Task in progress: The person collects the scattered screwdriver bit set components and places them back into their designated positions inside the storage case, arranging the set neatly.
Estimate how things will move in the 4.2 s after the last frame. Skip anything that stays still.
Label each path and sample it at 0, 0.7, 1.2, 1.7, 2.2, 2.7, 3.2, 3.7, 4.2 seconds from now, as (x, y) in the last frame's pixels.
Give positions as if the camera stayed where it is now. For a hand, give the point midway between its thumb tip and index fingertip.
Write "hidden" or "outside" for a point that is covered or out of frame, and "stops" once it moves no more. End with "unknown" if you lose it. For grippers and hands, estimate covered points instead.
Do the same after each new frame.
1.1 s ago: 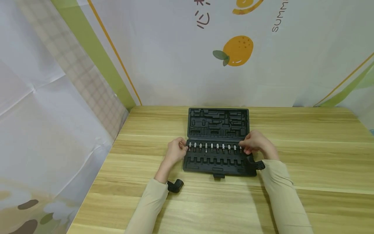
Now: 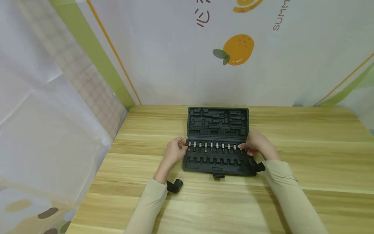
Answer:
silver and black socket bit: (269, 163) (269, 163) (269, 163) (271, 165) (272, 165) (267, 159) (255, 151) (247, 148) (246, 149)
right hand: (241, 149) (257, 154) (268, 162) (269, 165) (270, 164) (265, 159) (253, 151) (246, 147) (245, 148)

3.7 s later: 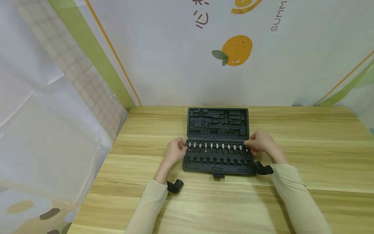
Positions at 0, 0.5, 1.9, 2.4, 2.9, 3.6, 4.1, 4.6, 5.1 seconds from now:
black plastic storage case: (219, 142) (219, 142) (219, 142) (219, 141) (220, 142) (220, 150) (220, 156) stops
left hand: (183, 146) (183, 146) (185, 117) (186, 117) (184, 119) (183, 133) (182, 145) (183, 152) (183, 155)
right hand: (246, 147) (245, 147) (245, 124) (246, 123) (248, 126) (251, 137) (254, 148) (251, 157) (250, 158)

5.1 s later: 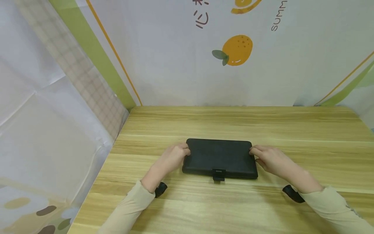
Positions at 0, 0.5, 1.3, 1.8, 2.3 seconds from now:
left hand: (183, 155) (184, 156) (212, 170) (212, 172) unknown
right hand: (251, 158) (224, 169) stops

